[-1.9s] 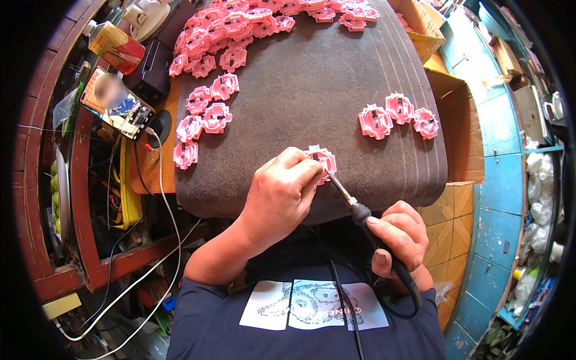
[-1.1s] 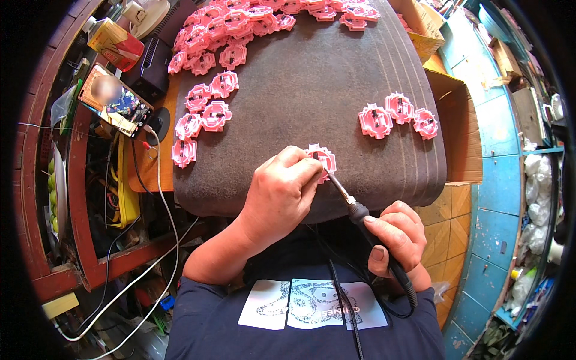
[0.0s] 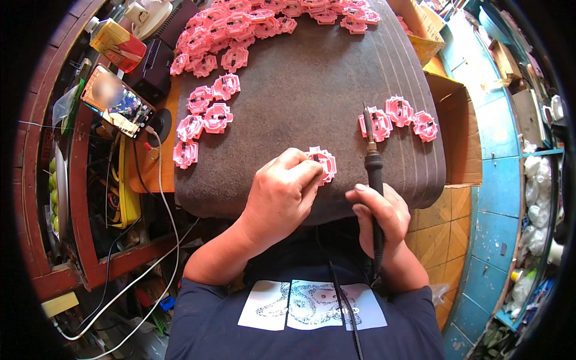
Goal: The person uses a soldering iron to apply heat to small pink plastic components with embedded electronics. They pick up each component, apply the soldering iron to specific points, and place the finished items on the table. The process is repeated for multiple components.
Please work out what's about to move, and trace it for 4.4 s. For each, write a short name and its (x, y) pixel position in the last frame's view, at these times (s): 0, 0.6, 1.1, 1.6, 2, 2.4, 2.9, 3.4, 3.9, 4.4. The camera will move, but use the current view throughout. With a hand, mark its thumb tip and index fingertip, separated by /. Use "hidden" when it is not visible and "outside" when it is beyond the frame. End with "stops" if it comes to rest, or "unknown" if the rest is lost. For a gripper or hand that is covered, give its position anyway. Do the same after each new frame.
black soldering iron: (373, 171) (354, 146) (352, 145) (362, 114) (412, 113) (367, 135) (365, 134) (363, 143) (373, 141) (362, 150)
pink plastic component: (321, 166) (322, 165) (322, 165) (334, 134) (373, 120) stops
pink plastic component: (217, 118) (217, 118) (217, 118) (217, 115) (281, 145) (321, 161) (323, 159) (327, 157) stops
left hand: (316, 177)/(319, 171) (317, 178)/(320, 169) (317, 178)/(322, 169) (235, 139)/(225, 120) (291, 167)/(275, 146) (314, 180)/(318, 163) (320, 178)/(321, 150) (319, 181)/(322, 161) (328, 172)/(332, 162) (327, 169)/(330, 160)
right hand: (349, 205)/(356, 186) (319, 189)/(332, 156) (321, 186)/(330, 156) (339, 150)/(341, 119) (373, 146)/(387, 116) (342, 170)/(347, 145) (345, 171)/(346, 145) (340, 175)/(343, 158) (343, 176)/(352, 157) (329, 185)/(336, 167)

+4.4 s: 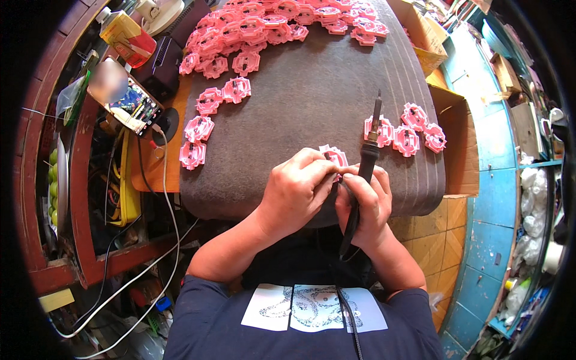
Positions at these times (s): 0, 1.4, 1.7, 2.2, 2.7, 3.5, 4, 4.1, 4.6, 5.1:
black soldering iron: (368, 160) (370, 216) (369, 216) (370, 216) (375, 195) (382, 165) (358, 141) stops
right hand: (335, 192)/(344, 175) (361, 241)/(374, 221) stops

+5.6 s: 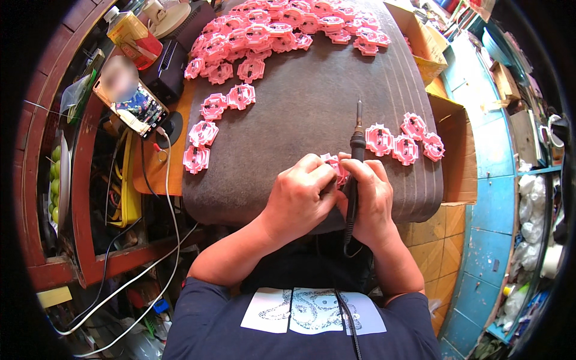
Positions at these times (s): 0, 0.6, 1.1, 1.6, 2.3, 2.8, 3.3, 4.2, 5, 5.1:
black soldering iron: (357, 153) (361, 151) (369, 127) (462, 135) (357, 170) (357, 161) (354, 180) (375, 207) (360, 228) (360, 228)
pink plastic component: (335, 170) (331, 171) (348, 145) (443, 142) hidden hidden hidden hidden hidden hidden
pink plastic component: (196, 158) (195, 159) (284, 175) (297, 172) (326, 175) stops
left hand: (337, 183)/(334, 176) (207, 172)/(194, 158) (290, 204)/(286, 179) (295, 196)/(301, 170) (319, 193)/(325, 182) (320, 195)/(327, 184) (324, 186)/(327, 180) (322, 186)/(323, 181) stops
right hand: (334, 192)/(342, 158) (334, 187)/(347, 157) (355, 158)/(357, 130) (432, 148)/(451, 130) (333, 200)/(339, 186) (335, 191)/(342, 174) (328, 206)/(335, 194) (367, 245)/(380, 209) (358, 249)/(365, 229) (359, 250)/(365, 229)

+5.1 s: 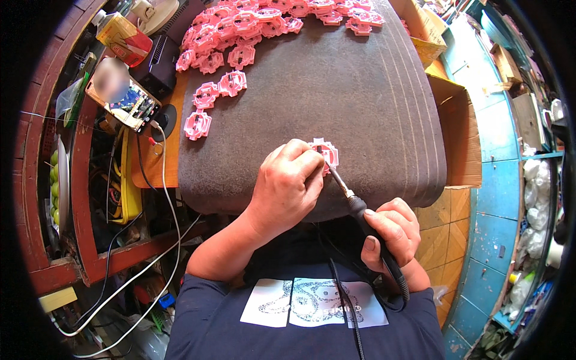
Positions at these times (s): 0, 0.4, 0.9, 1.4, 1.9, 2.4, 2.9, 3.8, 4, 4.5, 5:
black soldering iron: (360, 211) (369, 206) (370, 160) (347, 131) (345, 132) (345, 134) (344, 133) (348, 143) (346, 140) (342, 138) (341, 139)
pink plastic component: (324, 156) (323, 156) (324, 156) (324, 157) (325, 156) (324, 157) (318, 157) (367, 132) stops
pink plastic component: (232, 84) (232, 84) (232, 84) (232, 84) (232, 84) (232, 84) (237, 85) (313, 148) stops
left hand: (320, 169)/(319, 164) (319, 169)/(319, 165) (319, 169)/(320, 163) (318, 170)/(321, 162) (317, 170)/(321, 163) (318, 170)/(320, 161) (252, 99)/(239, 85) (309, 167)/(316, 146) (309, 171)/(319, 146) stops
right hand: (359, 235)/(365, 213) (367, 235)/(377, 207) (349, 191)/(355, 173) (325, 180)/(332, 141) (324, 176)/(330, 139) (325, 175)/(329, 140) (318, 174)/(329, 142) (321, 178)/(330, 159) (323, 174)/(326, 158) (325, 175)/(318, 152) (328, 176)/(317, 156)

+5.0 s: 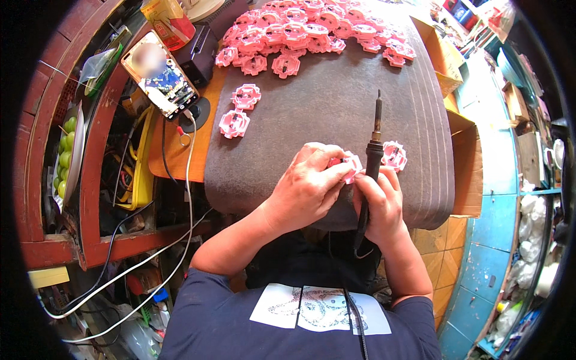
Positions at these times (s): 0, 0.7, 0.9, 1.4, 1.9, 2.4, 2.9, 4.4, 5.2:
black soldering iron: (373, 160) (375, 155) (378, 152) (375, 167) (369, 164) (366, 166) (390, 185) (376, 224) (376, 225)
left hand: (338, 183)/(353, 166) (343, 186)/(348, 175) (345, 185)/(349, 176) (343, 183)/(346, 174) (340, 184)/(344, 173) (338, 184)/(343, 174) (336, 183)/(339, 176) unknown
right hand: (354, 192)/(353, 172) (356, 183)/(362, 166) (355, 184)/(364, 162) (349, 196)/(358, 179) (345, 196)/(353, 175) (345, 197)/(350, 178) (365, 219)/(384, 190) (371, 250)/(380, 229) (371, 248)/(381, 228)

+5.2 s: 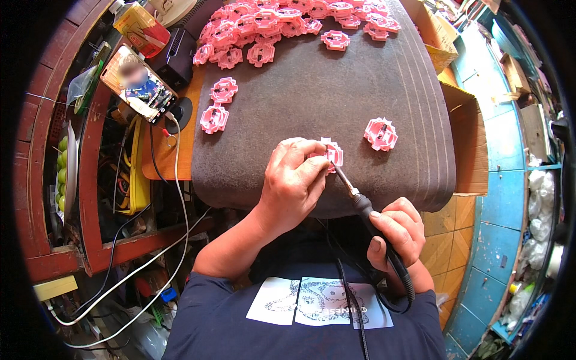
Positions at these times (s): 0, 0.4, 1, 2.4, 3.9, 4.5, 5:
black soldering iron: (365, 210) (369, 209) (370, 207) (377, 191) (361, 135) (362, 135) (406, 118)
pink plastic component: (330, 155) (330, 155) (331, 155) (330, 155) (330, 156) (326, 156) (373, 126)
pink plastic component: (214, 119) (214, 119) (214, 119) (214, 119) (214, 119) (214, 119) (263, 139)
left hand: (321, 170)/(325, 161) (322, 170)/(325, 162) (321, 170)/(324, 162) (320, 170)/(325, 162) (322, 171)/(325, 161) (285, 161)/(283, 147) (268, 153)/(263, 135)
right hand: (362, 235)/(371, 213) (366, 237)/(376, 213) (367, 235)/(377, 212) (366, 223)/(383, 200) (330, 176)/(344, 146) (331, 173)/(344, 144) (378, 142)/(395, 115)

